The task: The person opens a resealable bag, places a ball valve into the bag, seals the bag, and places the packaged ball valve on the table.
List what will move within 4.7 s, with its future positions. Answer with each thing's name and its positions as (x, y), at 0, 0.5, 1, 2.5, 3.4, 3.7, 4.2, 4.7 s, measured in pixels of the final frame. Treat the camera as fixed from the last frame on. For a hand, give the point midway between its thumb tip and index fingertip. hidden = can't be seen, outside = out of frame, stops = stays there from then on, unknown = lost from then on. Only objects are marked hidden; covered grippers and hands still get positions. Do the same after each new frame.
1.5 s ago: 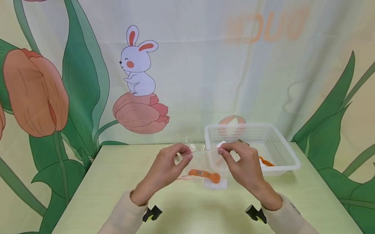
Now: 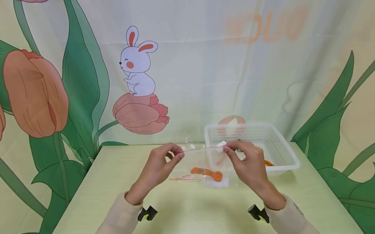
clear resealable bag containing a ball valve: (206, 170) (202, 170) (193, 171) (168, 167) (160, 155) (159, 153) (159, 157) (159, 164)
left hand: (179, 150) (177, 149) (175, 147) (160, 141) (154, 134) (152, 132) (152, 137) (153, 149)
right hand: (216, 146) (216, 147) (215, 152) (209, 166) (210, 174) stops

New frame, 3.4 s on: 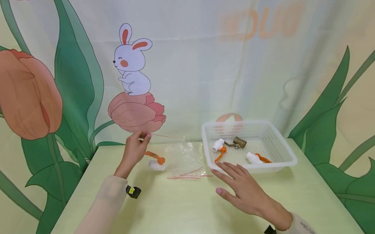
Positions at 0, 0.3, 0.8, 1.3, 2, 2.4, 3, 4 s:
clear resealable bag containing a ball valve: (157, 155) (156, 153) (156, 156) (156, 163) (163, 175) (163, 186) (160, 195) (164, 200)
left hand: (151, 133) (149, 132) (148, 137) (150, 149) (153, 173) (152, 187) (148, 206) (153, 182)

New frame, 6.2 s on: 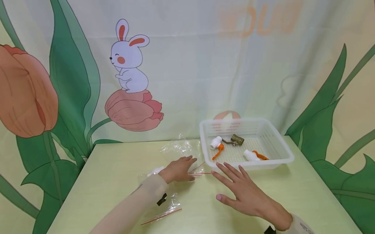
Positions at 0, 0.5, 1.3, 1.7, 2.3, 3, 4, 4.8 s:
clear resealable bag with red strip: (183, 153) (183, 154) (182, 153) (182, 154) (174, 149) (174, 143) (178, 145) (189, 154)
left hand: (191, 163) (188, 164) (185, 159) (180, 153) (173, 140) (171, 135) (178, 138) (188, 146)

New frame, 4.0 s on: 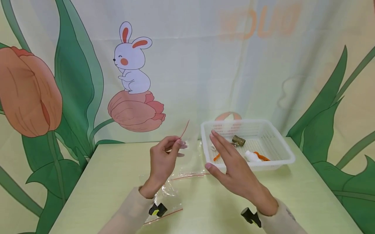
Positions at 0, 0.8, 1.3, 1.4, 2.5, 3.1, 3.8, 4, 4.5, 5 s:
clear resealable bag with red strip: (180, 145) (191, 154) (197, 161) (198, 161) (203, 170) (203, 170) (198, 162) (196, 161) (190, 161) (184, 161)
left hand: (179, 139) (190, 146) (196, 151) (196, 152) (198, 158) (194, 157) (183, 152) (181, 151) (180, 153) (175, 154)
right hand: (203, 147) (197, 144) (196, 146) (196, 147) (197, 152) (202, 151) (210, 148) (211, 148) (206, 150) (213, 144)

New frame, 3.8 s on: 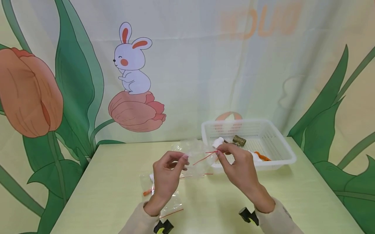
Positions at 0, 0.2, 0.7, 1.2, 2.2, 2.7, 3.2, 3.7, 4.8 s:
clear resealable bag with red strip: (198, 162) (196, 161) (190, 161) (184, 161) (180, 160) stops
left hand: (183, 152) (181, 151) (180, 153) (175, 154) stops
right hand: (210, 148) (211, 148) (206, 150) (213, 144) (213, 133) (213, 136) (210, 141) (208, 149) (210, 155)

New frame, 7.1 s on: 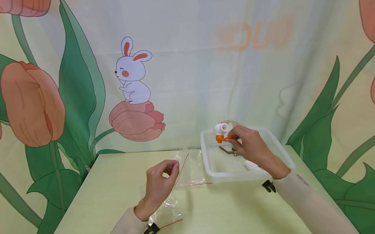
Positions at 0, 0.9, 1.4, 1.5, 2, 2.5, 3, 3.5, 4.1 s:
clear resealable bag with red strip: (182, 168) (184, 166) (186, 166) (187, 166) (189, 166) (190, 166) (189, 167) (184, 168) (180, 170)
white ball valve with orange handle: (221, 133) (220, 128) (202, 144) (200, 145) (196, 149) (199, 151) (199, 151) (196, 157) (197, 160)
left hand: (176, 159) (176, 156) (179, 154) (180, 154) (182, 153) (182, 153) (185, 155) stops
right hand: (220, 138) (226, 141) (214, 155) (212, 156) (207, 159) (206, 159) (203, 158) stops

